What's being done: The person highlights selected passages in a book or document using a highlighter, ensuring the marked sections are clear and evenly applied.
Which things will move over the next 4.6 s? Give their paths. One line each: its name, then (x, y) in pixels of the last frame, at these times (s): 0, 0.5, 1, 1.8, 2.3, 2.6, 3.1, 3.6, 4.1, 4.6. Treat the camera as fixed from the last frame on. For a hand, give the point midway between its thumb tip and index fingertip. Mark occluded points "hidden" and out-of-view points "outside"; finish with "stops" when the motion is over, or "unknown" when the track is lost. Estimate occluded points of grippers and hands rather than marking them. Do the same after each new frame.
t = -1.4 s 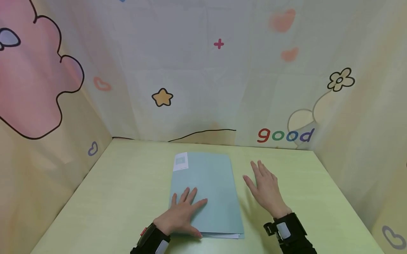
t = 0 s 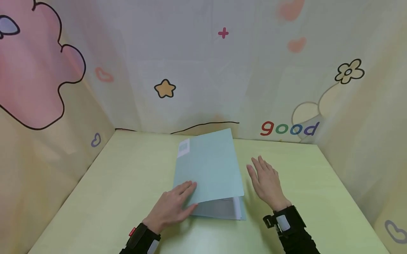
light blue folder with clipped pages: (209, 176) (200, 175) (184, 175) (178, 174) stops
left hand: (200, 190) (186, 182) (164, 176) (160, 176) (169, 177) (173, 189) (174, 192) (174, 193) (173, 189) (177, 185)
right hand: (250, 161) (249, 164) (248, 165) (240, 176) (234, 192) (233, 192) (234, 191) (234, 190) (241, 179) (260, 177)

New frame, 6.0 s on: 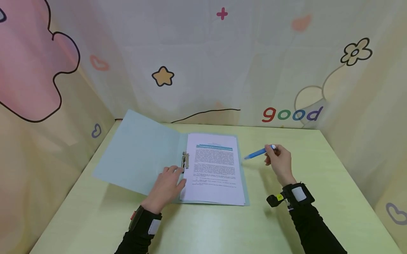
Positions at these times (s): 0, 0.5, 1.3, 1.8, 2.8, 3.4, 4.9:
blue highlighter: (260, 152) (257, 153) (251, 152) (248, 153) (242, 154) (239, 156) (235, 158)
clear highlighter cap: (246, 157) (242, 159) (235, 159) (232, 160) (227, 161) (224, 164) (220, 167)
left hand: (189, 171) (194, 169) (198, 165) (200, 164) (202, 163) stops
right hand: (265, 146) (263, 145) (257, 145) (254, 145) (250, 146) (246, 147) (243, 149)

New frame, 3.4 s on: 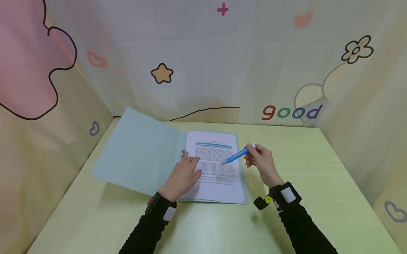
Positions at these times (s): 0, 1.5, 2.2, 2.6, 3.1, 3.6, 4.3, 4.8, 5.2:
blue highlighter: (239, 155) (235, 156) (232, 157) (229, 158) (227, 157) (228, 157) (239, 151) (251, 146) (246, 145)
clear highlighter cap: (224, 163) (220, 165) (216, 166) (214, 167) (214, 166) (216, 163) hidden hidden hidden
left hand: (203, 162) (204, 163) (210, 163) (213, 164) (225, 163) (225, 162) (209, 165) (215, 197) (214, 204)
right hand: (246, 146) (243, 148) (240, 148) (237, 148) (234, 150) (234, 150) (247, 145) (252, 140) (247, 140)

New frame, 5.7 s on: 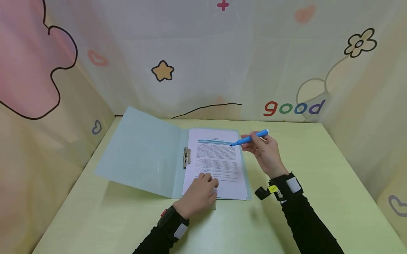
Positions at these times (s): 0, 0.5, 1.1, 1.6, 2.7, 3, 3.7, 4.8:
blue highlighter: (249, 139) (248, 139) (228, 137) (218, 139) (214, 141) stops
left hand: (219, 186) (216, 179) (215, 179) unknown
right hand: (250, 134) (250, 134) (224, 135) (213, 137) (209, 139) stops

